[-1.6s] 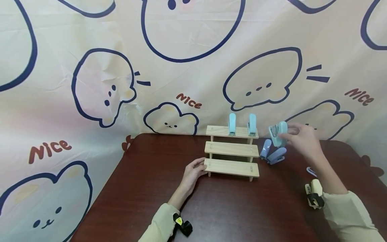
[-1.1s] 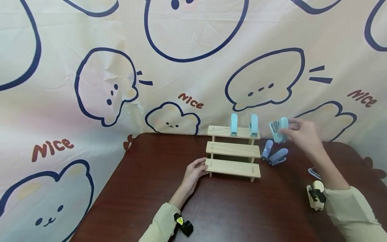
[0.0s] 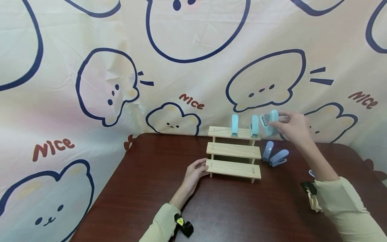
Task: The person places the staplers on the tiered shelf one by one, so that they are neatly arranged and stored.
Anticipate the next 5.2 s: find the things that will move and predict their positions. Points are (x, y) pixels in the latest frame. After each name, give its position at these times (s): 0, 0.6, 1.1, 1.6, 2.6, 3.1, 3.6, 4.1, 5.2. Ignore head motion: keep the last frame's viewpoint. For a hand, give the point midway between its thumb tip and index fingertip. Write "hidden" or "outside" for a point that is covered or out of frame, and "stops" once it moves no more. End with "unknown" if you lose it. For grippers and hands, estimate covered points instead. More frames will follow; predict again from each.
light teal stapler: (270, 123) (260, 120) (249, 119) (237, 120) (222, 123) (219, 123) stops
right hand: (270, 116) (258, 114) (249, 113) (237, 114) (218, 119) (215, 124) (214, 123) (217, 118) (309, 145)

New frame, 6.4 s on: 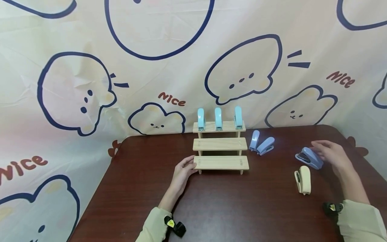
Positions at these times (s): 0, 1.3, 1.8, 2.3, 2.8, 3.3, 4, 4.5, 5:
periwinkle blue stapler: (310, 158) (306, 160) (306, 160) (305, 160) (305, 160) (305, 159) (313, 153) (306, 136) (298, 129)
right hand: (310, 143) (301, 150) (298, 149) (297, 150) (301, 152) (301, 154) (314, 148) (305, 131) (299, 123)

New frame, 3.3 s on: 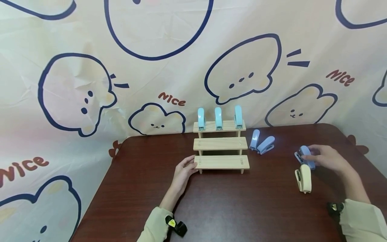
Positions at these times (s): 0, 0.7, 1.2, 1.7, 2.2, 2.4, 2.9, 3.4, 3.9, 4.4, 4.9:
periwinkle blue stapler: (305, 157) (313, 152) (306, 135) (297, 127) (284, 122) (276, 124) (262, 130) (255, 137) (249, 139) (248, 139) (246, 138)
right hand: (302, 153) (314, 147) (305, 130) (298, 122) (286, 116) (280, 117) (264, 123) (254, 130) (248, 132) (245, 133) (244, 134)

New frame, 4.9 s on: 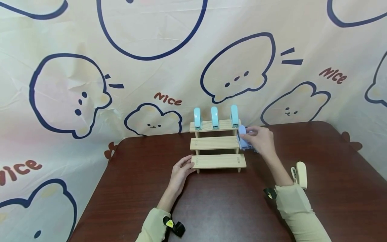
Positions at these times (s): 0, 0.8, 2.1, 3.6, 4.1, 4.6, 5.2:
right hand: (240, 133) (252, 126) (265, 134) (256, 141) (257, 142) (259, 141) (263, 137)

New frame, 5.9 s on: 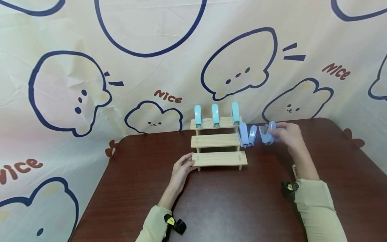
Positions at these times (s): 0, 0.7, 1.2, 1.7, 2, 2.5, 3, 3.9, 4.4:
periwinkle blue stapler: (267, 133) (268, 126) (266, 124) (260, 123) (257, 124) (249, 125) (241, 128) (226, 136) (224, 138)
right hand: (268, 126) (269, 119) (267, 117) (262, 116) (258, 116) (250, 117) (241, 120) (224, 129) (220, 131)

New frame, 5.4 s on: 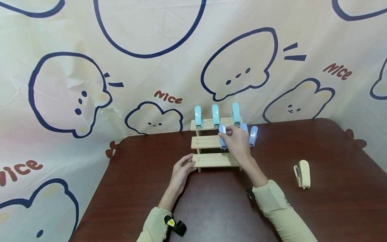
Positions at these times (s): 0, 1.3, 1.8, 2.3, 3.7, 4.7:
periwinkle blue stapler: (253, 136) (253, 136) (253, 136) (253, 136) (255, 140) (258, 142)
right hand: (218, 131) (256, 120) (256, 123) (256, 126) (253, 132) (252, 137)

